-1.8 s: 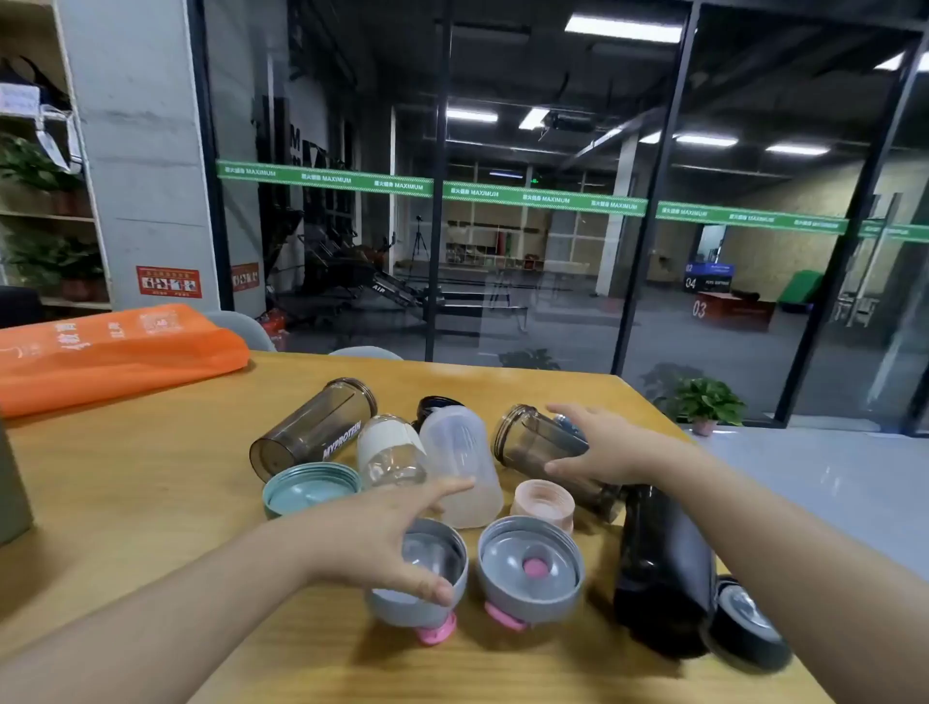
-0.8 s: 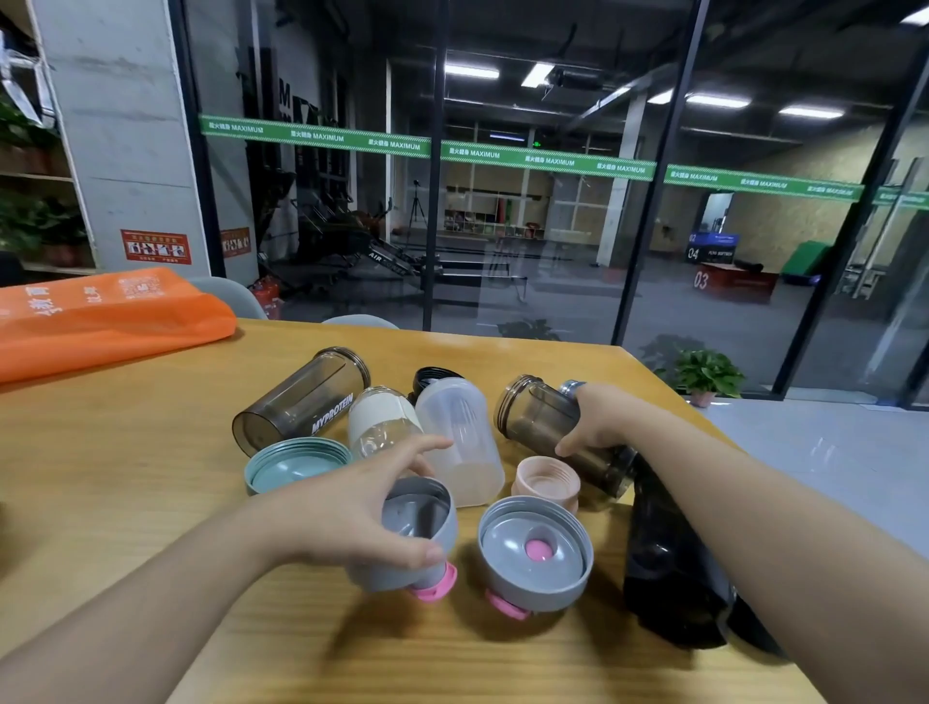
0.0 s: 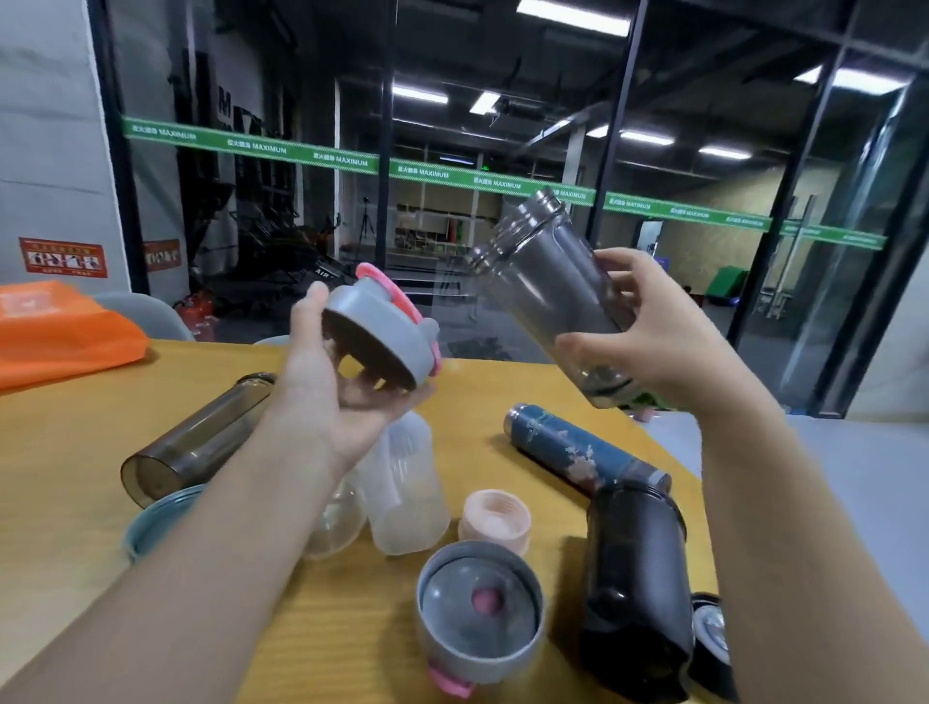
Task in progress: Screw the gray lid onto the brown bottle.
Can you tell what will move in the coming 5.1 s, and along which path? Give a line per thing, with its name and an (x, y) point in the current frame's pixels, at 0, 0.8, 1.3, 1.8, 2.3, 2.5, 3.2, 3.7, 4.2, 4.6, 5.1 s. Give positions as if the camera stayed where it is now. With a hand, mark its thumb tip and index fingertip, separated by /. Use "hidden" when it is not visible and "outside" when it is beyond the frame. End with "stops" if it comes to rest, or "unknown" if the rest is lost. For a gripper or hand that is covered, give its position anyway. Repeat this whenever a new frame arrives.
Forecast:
gray lid with pink flip cap: (380, 328) (457, 304) (467, 344) (467, 358) (466, 356) (465, 356) (441, 330) (442, 333) (430, 319) (422, 317) (426, 324)
brown translucent shaker bottle: (559, 298) (590, 322) (562, 348) (552, 361) (548, 364) (549, 362) (554, 356) (556, 352) (542, 330) (532, 338) (536, 336)
left hand: (336, 282)/(382, 314) (452, 279)/(457, 298) (485, 337)/(476, 319) (496, 352)/(487, 344) (510, 360)/(477, 295) (504, 356)/(481, 301) (466, 327)/(456, 282) (471, 319)/(461, 288) (454, 313)/(446, 287) (452, 304)/(431, 278) (460, 310)/(440, 292)
right hand: (557, 339)/(586, 250) (590, 375)/(595, 275) (567, 393)/(552, 295) (558, 405)/(532, 313) (552, 411)/(529, 317) (546, 405)/(530, 310) unknown

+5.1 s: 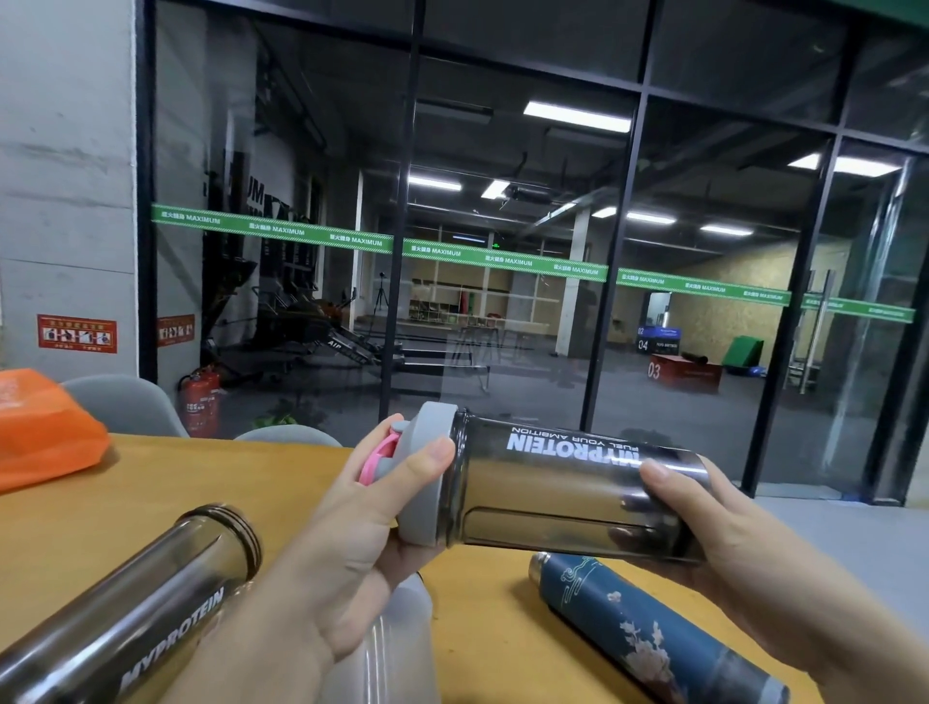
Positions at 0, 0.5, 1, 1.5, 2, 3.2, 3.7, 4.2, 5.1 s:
gray lid with pink flip cap: (421, 472) (436, 486) (436, 490) (435, 500) (434, 499) (432, 487) (436, 482) (446, 500) (403, 481)
brown translucent shaker bottle: (581, 489) (593, 507) (601, 501) (606, 500) (606, 495) (617, 488) (607, 496) (612, 510) (564, 483)
left hand: (470, 462)/(443, 418) (467, 514)/(446, 418) (493, 509)/(452, 392) (477, 477)/(479, 430) (447, 436)/(483, 437) (457, 447)/(458, 399) (468, 487)/(441, 381) (506, 565)/(446, 382) (441, 443)/(433, 416)
right hand: (643, 482)/(612, 467) (675, 475)/(614, 497) (652, 459)/(639, 462) (667, 468)/(657, 439) (702, 501)/(665, 433) (690, 502)/(669, 420) (652, 456)/(651, 452) (659, 465)/(639, 465) (670, 495)/(613, 422)

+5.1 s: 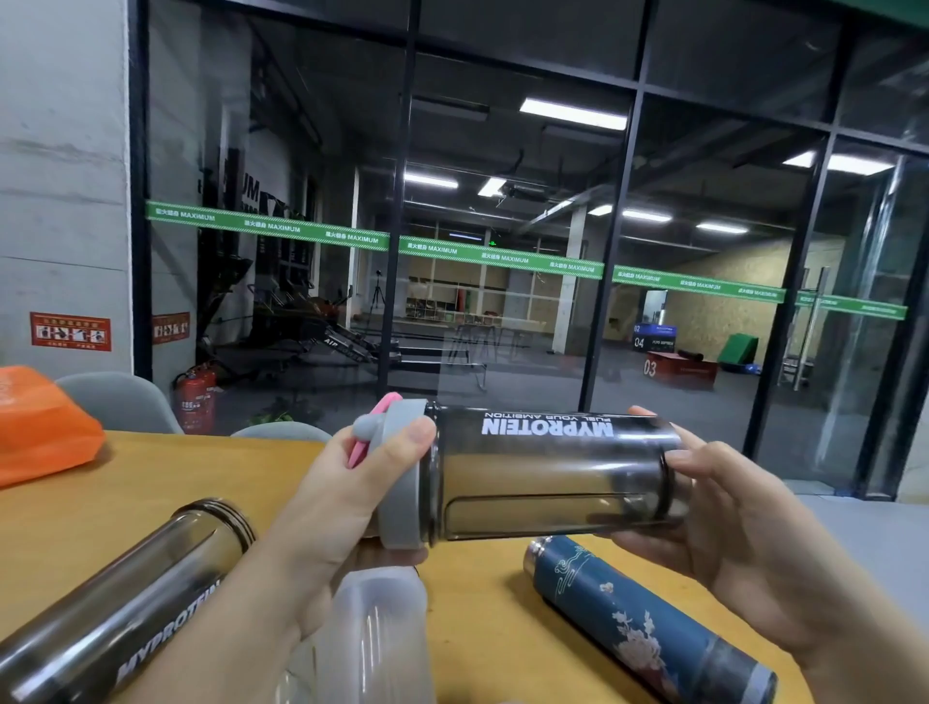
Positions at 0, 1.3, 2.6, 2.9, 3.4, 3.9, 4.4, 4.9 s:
gray lid with pink flip cap: (398, 472) (377, 480) (387, 486) (373, 486) (386, 481) (388, 487) (366, 486) (378, 486)
brown translucent shaker bottle: (556, 473) (541, 485) (548, 482) (535, 482) (552, 493) (555, 498) (532, 484) (542, 496)
left hand: (434, 433)/(427, 408) (403, 406)/(436, 452) (411, 407)/(444, 460) (403, 403)/(444, 465) (416, 414)/(445, 448) (421, 416)/(454, 451) (394, 393)/(434, 448) (411, 417)/(439, 457)
right hand: (659, 483)/(605, 414) (677, 573)/(608, 411) (646, 488)/(608, 386) (683, 527)/(611, 400) (641, 448)/(577, 525) (629, 442)/(580, 448) (656, 550)/(611, 395) (641, 454)/(604, 520)

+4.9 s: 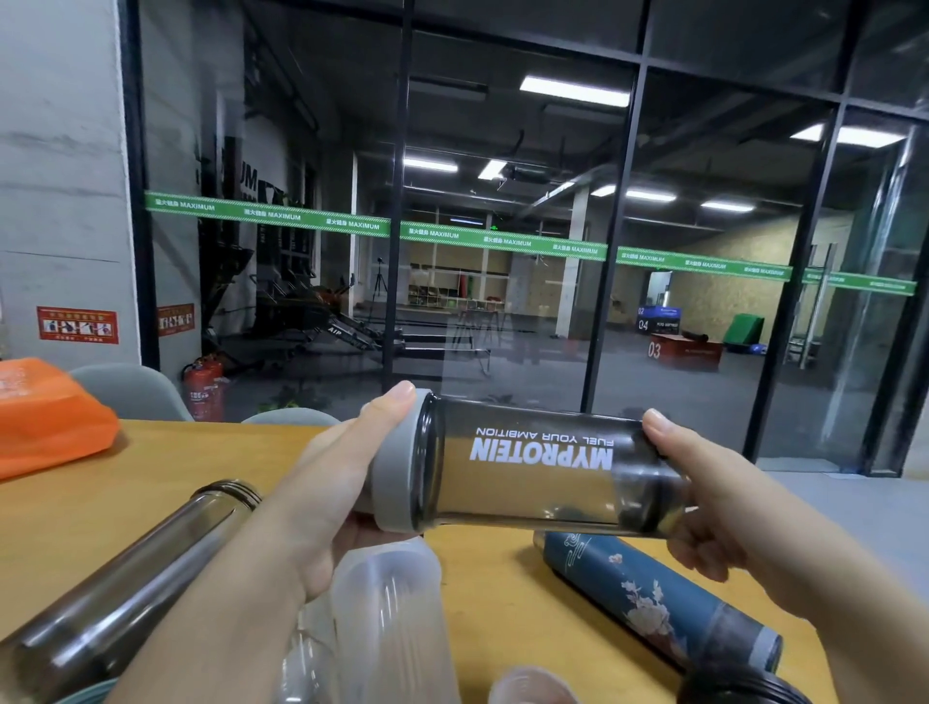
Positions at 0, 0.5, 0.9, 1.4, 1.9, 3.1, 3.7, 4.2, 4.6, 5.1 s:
gray lid with pink flip cap: (393, 460) (391, 456) (384, 464) (399, 458) (416, 448) (429, 443) (402, 437) (406, 431) (435, 431) (492, 386)
brown translucent shaker bottle: (553, 467) (550, 461) (544, 464) (557, 470) (571, 468) (578, 468) (544, 474) (490, 506) (484, 509) (488, 485)
left hand: (424, 391)/(451, 432) (412, 381)/(434, 413) (414, 382)/(443, 440) (429, 394)/(453, 418) (443, 426)/(446, 378) (452, 440)/(442, 366) (429, 395)/(433, 381) (450, 404)/(407, 358) (491, 428)/(425, 350) (394, 409)/(344, 372)
right hand: (652, 423)/(614, 489) (631, 429)/(592, 427) (632, 522)/(612, 392) (630, 439)/(643, 473) (631, 430)/(610, 497) (637, 419)/(630, 419) (615, 417)/(588, 474) (547, 483)/(563, 417) (452, 558)/(459, 413) (460, 472)/(512, 408)

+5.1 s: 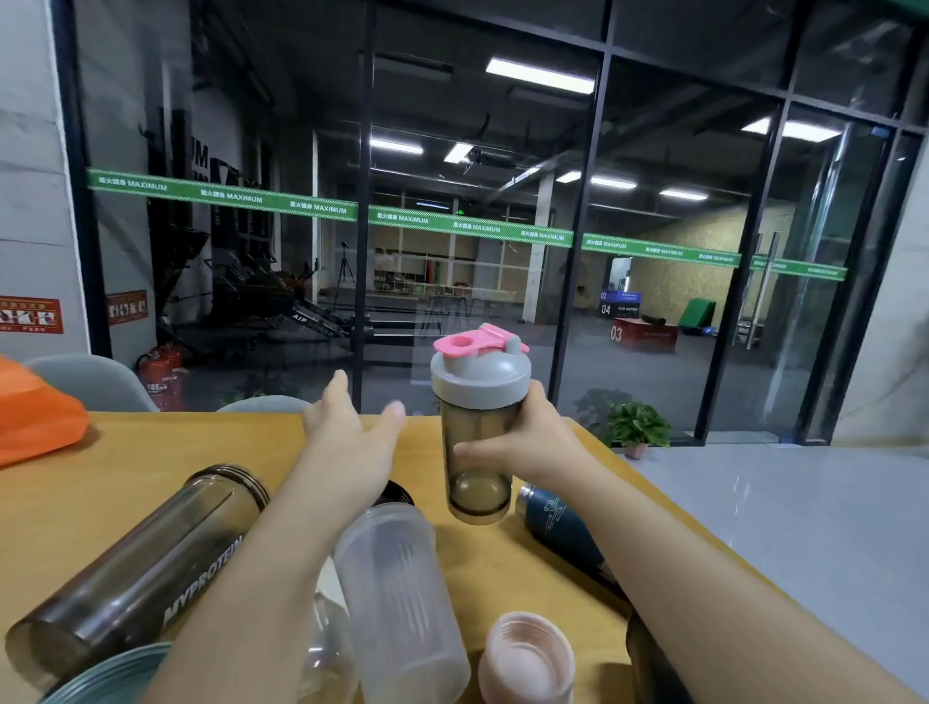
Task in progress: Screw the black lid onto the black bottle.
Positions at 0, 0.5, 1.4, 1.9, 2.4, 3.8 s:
gray lid with pink flip cap: (480, 367) (479, 390) (486, 402) stops
brown translucent shaker bottle: (479, 457) (477, 478) (478, 491) stops
black sport bottle: (653, 665) (653, 665) (653, 665) (653, 665) (653, 665) outside
left hand: (393, 390)/(340, 356) (440, 525)/(410, 472) (462, 525)/(432, 477) (661, 638)/(661, 633) outside outside/(659, 651)
right hand: (452, 447)/(497, 387) (446, 454)/(498, 417) (442, 468)/(513, 429) (520, 434)/(525, 417) (546, 403)/(549, 397) (639, 598)/(688, 613)

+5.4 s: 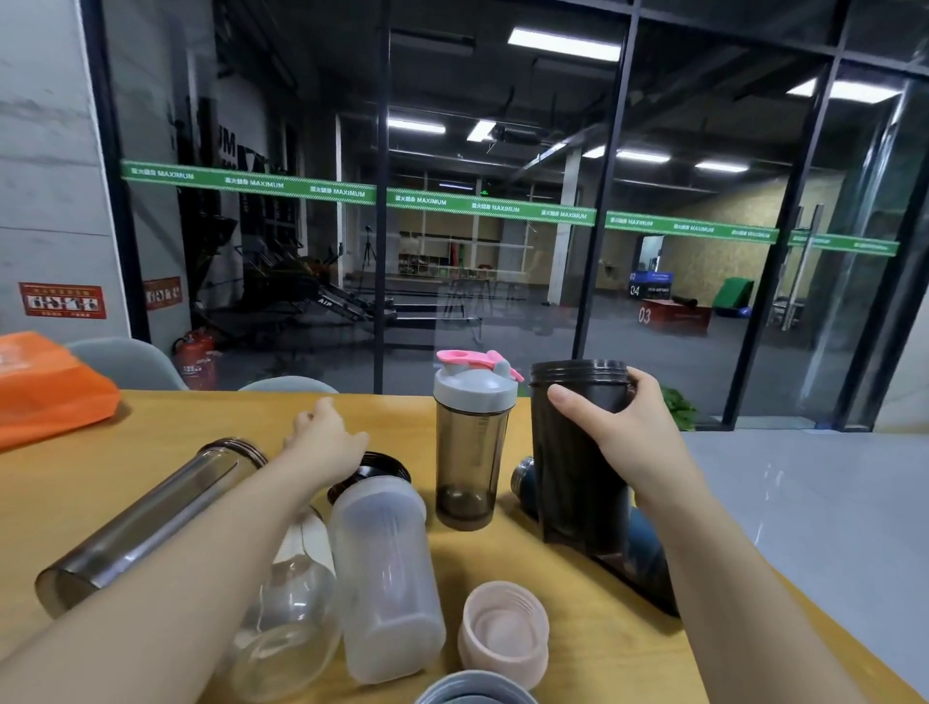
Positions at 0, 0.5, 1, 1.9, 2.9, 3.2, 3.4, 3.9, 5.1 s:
black sport bottle: (581, 456) (562, 452) (557, 456) (562, 497) (509, 543) (503, 543) (502, 541) (499, 545) (496, 523)
black lid with carry loop: (372, 470) (369, 470) (363, 450) (404, 426) (455, 481) (447, 490) (447, 487) (429, 475) (394, 466)
left hand: (360, 435)/(326, 400) (335, 472)/(344, 486) (330, 450)/(337, 450) (418, 467)/(414, 435) (490, 530)/(417, 469) (486, 550)/(444, 447) (511, 559)/(431, 438) (484, 547)/(431, 443) (437, 521)/(390, 412)
right hand: (550, 386)/(607, 359) (529, 393)/(592, 350) (520, 397)/(569, 358) (496, 485)/(565, 389) (475, 541)/(510, 427) (452, 562)/(486, 439) (458, 567)/(476, 443) (460, 562)/(491, 420) (580, 456)/(566, 404)

